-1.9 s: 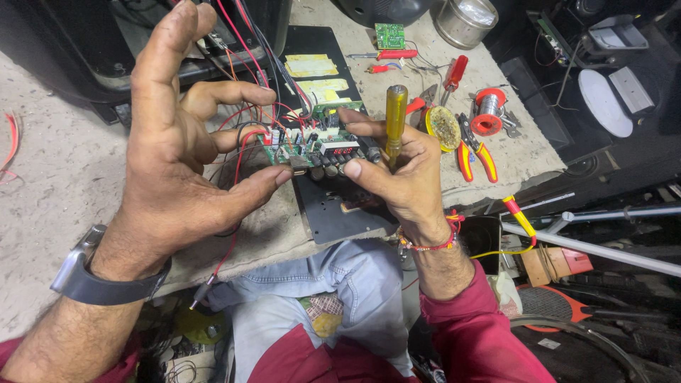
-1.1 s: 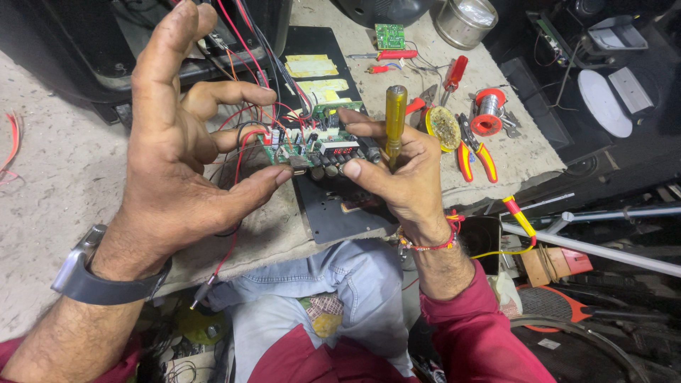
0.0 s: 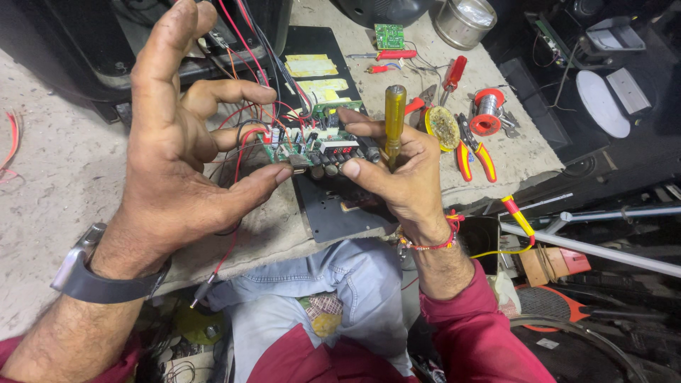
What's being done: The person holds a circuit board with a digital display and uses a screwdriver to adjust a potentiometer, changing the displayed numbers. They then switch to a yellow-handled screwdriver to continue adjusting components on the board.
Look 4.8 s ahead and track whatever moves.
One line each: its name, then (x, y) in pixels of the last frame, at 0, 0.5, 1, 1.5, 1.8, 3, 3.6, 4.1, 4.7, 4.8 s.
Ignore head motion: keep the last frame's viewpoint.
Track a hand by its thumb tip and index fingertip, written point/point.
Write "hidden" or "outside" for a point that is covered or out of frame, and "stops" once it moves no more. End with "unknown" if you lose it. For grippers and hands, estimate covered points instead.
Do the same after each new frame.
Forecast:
left hand: (280, 171)/(172, 20) (280, 168)/(173, 18) (285, 167)/(174, 12) (281, 168)/(177, 19) (282, 169)/(178, 20) (285, 170)/(180, 20) (281, 170)/(183, 25) stops

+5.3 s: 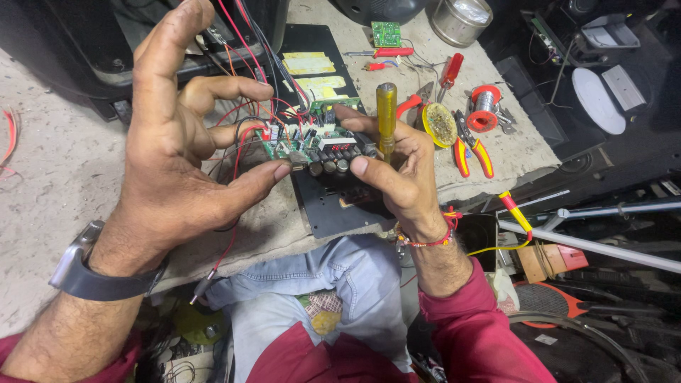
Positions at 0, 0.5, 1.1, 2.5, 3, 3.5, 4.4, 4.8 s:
green circuit board with digital display: (317, 144) (316, 144) (318, 144) (317, 144) (317, 145) (315, 152) (279, 46) outside
yellow-handled screwdriver: (386, 134) (386, 134) (387, 133) (387, 136) (387, 136) (441, 221) (529, 182) (531, 63)
black control panel with knobs: (330, 150) (330, 150) (330, 150) (330, 150) (330, 150) (330, 150) (403, 149) (398, 59)
left hand: (279, 168)/(182, 20) (281, 169)/(179, 23) (285, 171)/(186, 21) (284, 170)/(183, 23) (281, 169)/(185, 16) (255, 177)/(189, 76) (196, 89)/outside (185, 36)/outside
right hand: (360, 164)/(346, 125) (361, 168)/(346, 126) (351, 162)/(345, 125) (360, 165)/(345, 127) (360, 165)/(345, 124) (395, 224)/(412, 181) (470, 150)/(496, 140) (477, 49)/(487, 36)

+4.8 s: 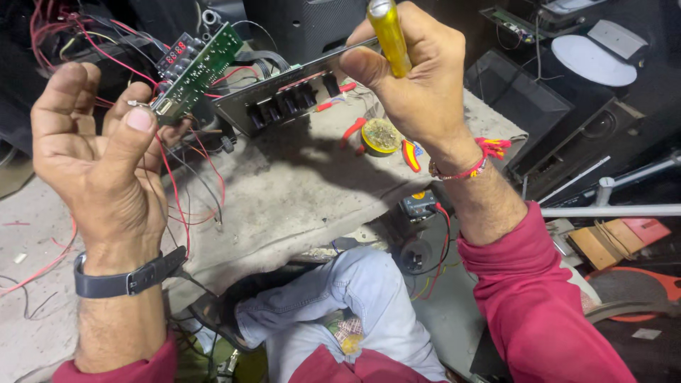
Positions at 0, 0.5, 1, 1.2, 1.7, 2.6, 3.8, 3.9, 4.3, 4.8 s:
green circuit board with digital display: (193, 70) (197, 72) (200, 71) (203, 70) (204, 69) (210, 69) (212, 70) stops
yellow-handled screwdriver: (396, 53) (398, 54) (400, 55) (402, 55) (406, 56) (414, 57) (415, 56) (416, 57) (415, 57) (420, 61)
black control panel with knobs: (300, 87) (298, 87) (299, 88) (300, 87) (305, 87) (311, 87) stops
left hand: (144, 122)/(85, 85) (150, 124)/(89, 86) (151, 122)/(94, 89) (153, 123)/(97, 90) (159, 121)/(99, 88) (162, 121)/(103, 81) (162, 121)/(105, 81) stops
right hand: (342, 59)/(357, 47) (345, 61)/(358, 51) (349, 65)/(360, 49) (347, 62)/(358, 54) (356, 64)/(357, 62) (358, 62)/(353, 54) (362, 67)/(353, 52) (360, 67)/(352, 52) (361, 68)/(350, 47) (365, 78)/(357, 53)

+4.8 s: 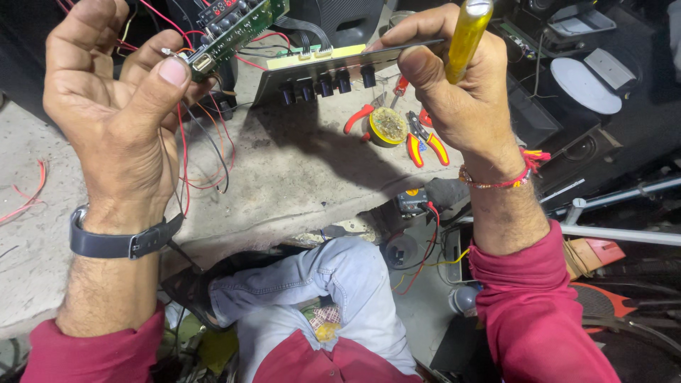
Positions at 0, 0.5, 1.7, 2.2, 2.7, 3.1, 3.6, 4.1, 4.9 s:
green circuit board with digital display: (236, 27) (240, 27) (243, 36) (258, 53) (270, 71) (279, 111) (280, 121) (278, 137) (276, 132)
yellow-handled screwdriver: (461, 55) (463, 59) (462, 83) (461, 146) (424, 190) (399, 214) (407, 214) (398, 231) (459, 159)
black control panel with knobs: (344, 69) (343, 70) (339, 90) (332, 118) (314, 130) (305, 143) (306, 143) (297, 155) (289, 153)
left hand: (176, 72)/(114, 19) (184, 74)/(118, 20) (182, 73)/(123, 19) (197, 86)/(124, 14) (220, 103)/(147, 23) (237, 132)/(179, 58) (235, 145)/(184, 85) (243, 151)/(194, 89) (240, 141)/(202, 93)
right hand: (404, 63)/(393, 37) (410, 68)/(398, 43) (408, 80)/(396, 75) (404, 126)/(395, 110) (396, 153)/(385, 145) (376, 190)/(368, 176) (384, 188)/(373, 177) (378, 213)/(367, 198) (472, 155)/(415, 161)

